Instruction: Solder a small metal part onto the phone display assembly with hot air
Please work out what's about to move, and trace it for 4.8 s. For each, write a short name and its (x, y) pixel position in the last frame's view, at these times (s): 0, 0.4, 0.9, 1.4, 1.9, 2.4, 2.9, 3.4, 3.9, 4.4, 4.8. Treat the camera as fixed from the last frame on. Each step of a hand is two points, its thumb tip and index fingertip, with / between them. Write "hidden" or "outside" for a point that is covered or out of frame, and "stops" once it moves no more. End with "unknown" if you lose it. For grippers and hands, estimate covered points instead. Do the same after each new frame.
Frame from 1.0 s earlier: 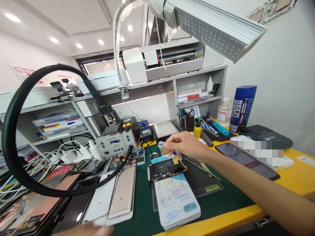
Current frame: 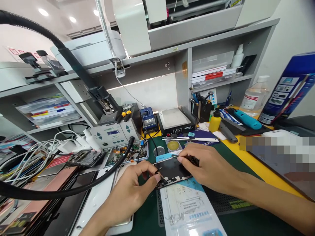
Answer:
phone display assembly: (172, 172) (170, 171) (167, 168) (166, 166) (166, 165) (167, 166) (171, 169) (157, 163) (162, 167) (166, 171) (162, 163)
razor blade: (176, 157) hidden hidden hidden hidden hidden (182, 140) (198, 141) (207, 127) (204, 130) hidden
left hand: (161, 175)/(158, 182) (158, 169)/(156, 179) (150, 167)/(147, 174) (149, 162)/(149, 167) (144, 162)/(144, 167) (143, 161)/(144, 161) (153, 167)/(152, 158) (146, 170)/(148, 163) unknown
right hand: (181, 158)/(181, 164) (181, 162)/(180, 167) (181, 164)/(178, 167) (181, 165)/(176, 167) (185, 167)/(182, 172) (185, 166)/(182, 171) (191, 141)/(188, 146) (197, 142)/(200, 144) (206, 128)/(207, 126) (200, 129)/(200, 125) (175, 151)/(179, 162)

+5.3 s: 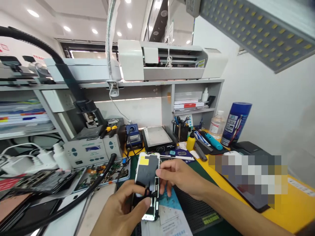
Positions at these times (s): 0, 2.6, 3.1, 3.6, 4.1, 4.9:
phone display assembly: (147, 185) hidden hidden (137, 186) (137, 191) (138, 193)
small thin metal plate: (169, 172) (169, 172) (169, 172) (163, 177) (154, 184) (146, 200)
right hand: (153, 172)/(159, 181) (171, 168)/(171, 163) (175, 154)/(175, 151) (167, 167)/(169, 166) (156, 183)/(158, 183) (148, 196)/(151, 194)

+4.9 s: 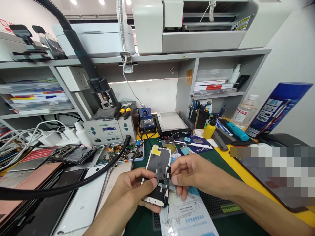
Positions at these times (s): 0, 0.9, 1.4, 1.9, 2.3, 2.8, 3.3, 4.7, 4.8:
phone display assembly: (157, 175) (158, 178) (159, 179) (168, 183) (176, 186) (173, 188) (175, 189) stops
small thin metal plate: (167, 184) (172, 185) (174, 186) (183, 188) (191, 191) (188, 192) stops
small thin metal plate: (194, 154) (194, 154) (194, 154) (194, 154) (197, 154) (201, 153) (205, 152) (194, 169) (194, 173)
left hand: (162, 177)/(159, 179) (162, 185)/(160, 171) (167, 186)/(158, 172) unknown
right hand: (168, 180)/(170, 178) (175, 180)/(170, 172) (201, 151)/(204, 153) (194, 155)/(194, 152) (197, 150)/(196, 149) (199, 146)/(198, 145) (205, 150)/(204, 149) (198, 168)/(193, 167) (198, 170)/(193, 169)

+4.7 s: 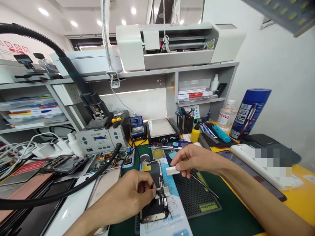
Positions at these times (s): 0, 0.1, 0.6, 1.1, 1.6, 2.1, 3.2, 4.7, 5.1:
small thin metal plate: (172, 170) (172, 174) (168, 183) (162, 185) (161, 185) (161, 185) (160, 188) (163, 187) (163, 188)
left hand: (158, 190)/(152, 202) (156, 193)/(153, 203) (153, 193)/(151, 203) (152, 194)/(152, 204) (151, 196)/(150, 204) (151, 194)/(149, 203) (154, 187)/(151, 199) (156, 191)/(156, 202) (156, 193)/(158, 201)
right hand: (176, 169)/(173, 169) (175, 171)/(172, 171) (171, 180)/(168, 183) (166, 188)/(165, 190) (166, 185)/(165, 190) (168, 184)/(167, 190) (163, 180)/(161, 177) (167, 187)/(163, 183) (172, 192)/(168, 186)

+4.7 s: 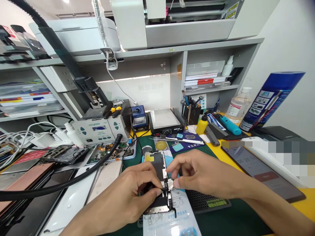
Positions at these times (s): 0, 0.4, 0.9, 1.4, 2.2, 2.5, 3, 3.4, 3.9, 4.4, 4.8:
left hand: (161, 187)/(160, 199) (160, 190)/(162, 198) (157, 190)/(158, 194) (156, 190)/(157, 192) (155, 183)/(158, 186) (153, 182)/(160, 192) (147, 183)/(160, 191) (147, 175)/(155, 180) (119, 144)/(117, 146) unknown
right hand: (173, 184)/(169, 179) (178, 188)/(173, 181) (178, 188)/(177, 182) (178, 188)/(176, 181) (171, 177)/(174, 180) (173, 170)/(176, 178) (171, 163)/(175, 171) (174, 146)/(185, 158) (221, 111)/(218, 114) (231, 109)/(230, 109) (224, 110)/(222, 111)

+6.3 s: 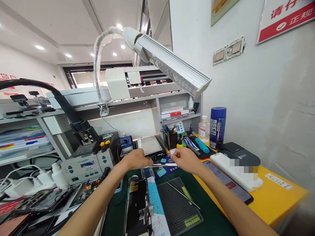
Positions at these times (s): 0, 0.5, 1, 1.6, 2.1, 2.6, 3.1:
round tin of yellow flux: (134, 179) (116, 187) (108, 192) (117, 200) (121, 206) (122, 214) (122, 225)
metal tweezers: (183, 194) (179, 188) (178, 154) (145, 159) (127, 185) (123, 190) (125, 194)
left hand: (150, 161)/(145, 160) (121, 187)/(117, 180) (115, 193)/(109, 182) (121, 207)/(118, 186) (123, 216)/(118, 191) unknown
right hand: (171, 161)/(173, 160) (169, 181)/(173, 183) (174, 144)/(172, 148) (153, 159)/(151, 158) (135, 197)/(133, 193) (131, 206)/(129, 202) (131, 219)/(127, 209)

